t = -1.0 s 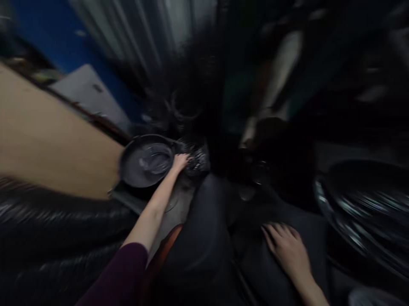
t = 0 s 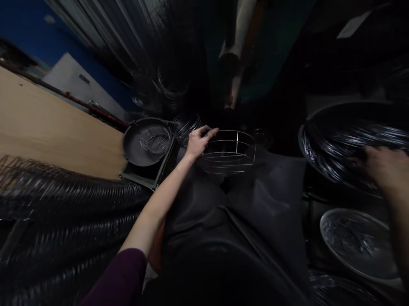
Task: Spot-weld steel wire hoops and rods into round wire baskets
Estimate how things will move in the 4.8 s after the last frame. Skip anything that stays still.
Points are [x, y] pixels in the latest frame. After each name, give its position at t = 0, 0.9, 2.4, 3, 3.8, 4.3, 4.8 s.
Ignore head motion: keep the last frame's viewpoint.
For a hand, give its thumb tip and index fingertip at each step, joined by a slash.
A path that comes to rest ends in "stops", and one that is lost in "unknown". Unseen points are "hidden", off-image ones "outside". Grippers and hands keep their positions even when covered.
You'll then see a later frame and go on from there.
round wire basket frame: [228, 152] [241, 165] [235, 157] [225, 129] [225, 124] [220, 121] [230, 166]
U-shaped steel wire hoop: hidden [376, 126] [245, 123] [232, 104] [234, 105] [229, 110] [225, 137]
left hand: [218, 128]/[214, 136] [219, 152]/[221, 146] [227, 159]/[226, 142] [220, 130]/[218, 112] [219, 122]/[217, 104] [217, 118]/[214, 102] [218, 168]/[215, 153]
right hand: [349, 145]/[356, 160] [375, 150]/[380, 152] [242, 117]/[243, 119] [231, 88]/[232, 90] [224, 84]/[232, 86] [235, 80]/[236, 84] unknown

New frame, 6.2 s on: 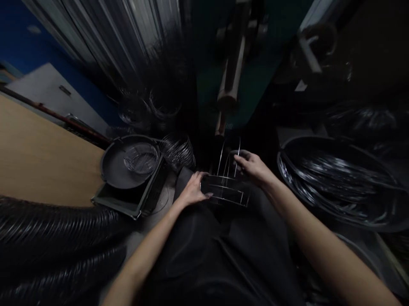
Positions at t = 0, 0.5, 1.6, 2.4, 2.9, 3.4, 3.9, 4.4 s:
round wire basket frame: [225, 190] [215, 148] [214, 146] [215, 168] [216, 205] [229, 224] [231, 216] [222, 212]
U-shaped steel wire hoop: [222, 157] [220, 136] [215, 137] [223, 140] [210, 169] [223, 168] [234, 174] [229, 163]
U-shaped steel wire hoop: [237, 156] [229, 130] [221, 136] [231, 142] [216, 165] [229, 167] [238, 172] [236, 161]
left hand: [213, 192]/[210, 173] [207, 152]/[206, 134] [205, 148]/[204, 130] [204, 170]/[209, 152] [188, 177]/[189, 159] [234, 174]/[242, 172] [243, 184]/[253, 194] [236, 166]/[245, 174]
right hand: [232, 153]/[233, 151] [228, 114]/[231, 116] [220, 109]/[226, 114] [236, 119]/[236, 122] [242, 184]/[241, 184] [227, 159]/[219, 154] [230, 161]/[231, 162] [227, 201]/[221, 197]

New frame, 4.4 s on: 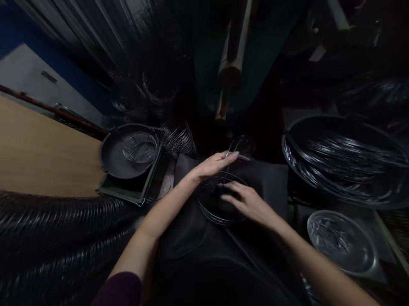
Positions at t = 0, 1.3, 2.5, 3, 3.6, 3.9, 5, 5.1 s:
round wire basket frame: [224, 200] [222, 160] [221, 131] [218, 132] [216, 133] [215, 133] [224, 160] [229, 165]
U-shaped steel wire hoop: [230, 150] [226, 130] hidden [225, 118] [218, 121] [214, 122] [236, 138] [242, 141]
U-shaped steel wire hoop: [238, 147] [237, 120] hidden [233, 111] [224, 119] [219, 122] [238, 142] [246, 143]
left hand: [238, 153]/[248, 161] [216, 164]/[217, 146] [213, 131]/[209, 109] [210, 134]/[200, 109] [207, 132]/[193, 106] [207, 129]/[193, 104] [222, 144]/[225, 155] [221, 144]/[221, 157]
right hand: [228, 189]/[222, 185] [222, 126]/[230, 128] [220, 97]/[230, 101] [227, 94]/[234, 99] [220, 97]/[225, 100] [219, 94]/[228, 100] [260, 153]/[252, 141] [272, 146]/[262, 132]

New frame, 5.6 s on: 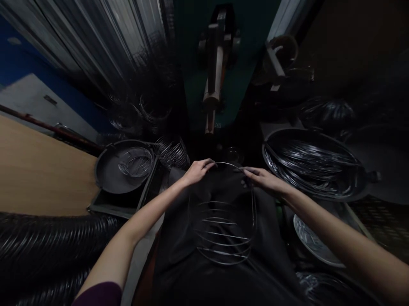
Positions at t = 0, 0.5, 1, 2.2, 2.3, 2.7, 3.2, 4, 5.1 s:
round wire basket frame: [222, 234] [224, 232] [221, 220] [220, 207] [220, 207] [225, 206] [223, 206] hidden [191, 160]
U-shaped steel wire hoop: [229, 166] [221, 163] [213, 140] [210, 133] [210, 133] [213, 132] [216, 132] hidden [215, 146]
U-shaped steel wire hoop: [230, 166] [222, 162] [214, 141] [211, 133] [211, 132] [214, 133] [217, 132] hidden [219, 154]
left hand: [215, 166]/[217, 169] [208, 166]/[214, 159] [203, 143]/[207, 140] [201, 135]/[199, 136] [201, 135]/[199, 136] [203, 135]/[199, 138] [207, 134]/[202, 139] unknown
right hand: [242, 175]/[236, 176] [232, 167]/[226, 161] [228, 146]/[217, 139] [219, 135]/[218, 135] [219, 135]/[218, 135] [221, 134]/[224, 141] [227, 136]/[228, 143] [278, 175]/[270, 171] [232, 155]/[233, 160]

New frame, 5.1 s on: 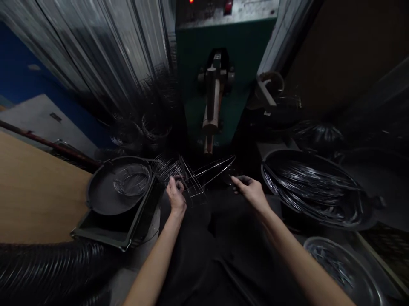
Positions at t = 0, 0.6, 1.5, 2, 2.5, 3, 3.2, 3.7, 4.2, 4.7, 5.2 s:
round wire basket frame: [190, 180] [185, 174] [185, 172] [186, 174] [183, 172] [186, 181] [194, 184] [197, 202] [190, 182] [186, 178] [183, 174]
U-shaped steel wire hoop: [215, 167] [206, 162] [204, 156] [205, 155] [199, 151] [198, 168] [209, 161] [210, 169] [215, 168] [210, 162] [204, 161]
U-shaped steel wire hoop: [219, 174] [209, 169] [205, 163] [209, 161] [202, 158] [199, 172] [212, 165] [212, 174] [217, 175] [213, 168] [207, 167]
short steel rod: [229, 176] [211, 162] [211, 155] [212, 155] hidden hidden hidden hidden hidden hidden hidden
short steel rod: hidden hidden hidden hidden hidden hidden hidden hidden hidden [235, 174] [212, 160]
left hand: [172, 176]/[182, 178] [167, 169]/[177, 171] [168, 160]/[177, 164] [169, 159]/[178, 164] [166, 157]/[175, 160] [185, 186]/[189, 191] [181, 194]/[186, 193] [178, 186]/[181, 192] [178, 179]/[179, 187] [172, 174]/[175, 182] [170, 171]/[174, 179]
right hand: [232, 177]/[234, 181] [212, 163]/[215, 166] [209, 153]/[215, 156] [217, 158]/[221, 161] [224, 169]/[227, 170] [197, 171]/[195, 170] [208, 183]/[208, 186] [296, 238]/[295, 237] [335, 261]/[335, 268] [236, 177]/[238, 178] [212, 161]/[215, 164]

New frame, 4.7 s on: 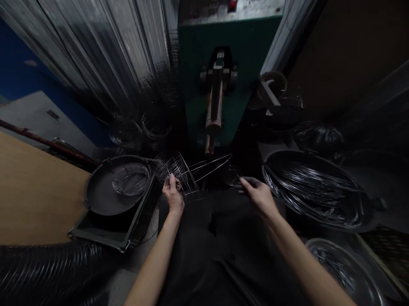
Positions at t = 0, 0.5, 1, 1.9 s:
U-shaped steel wire hoop: [212, 162] [205, 161] [205, 158] [202, 151]
U-shaped steel wire hoop: [214, 169] [208, 168] [207, 164] [205, 157]
short steel rod: [237, 175] [213, 160] [212, 158] hidden
left hand: [172, 175]/[175, 182] [170, 172]/[174, 179] [172, 167]/[175, 175] [171, 162]/[174, 169]
right hand: [238, 178]/[240, 179] [214, 162]/[216, 165] [211, 159]/[216, 161] [226, 168]/[227, 167]

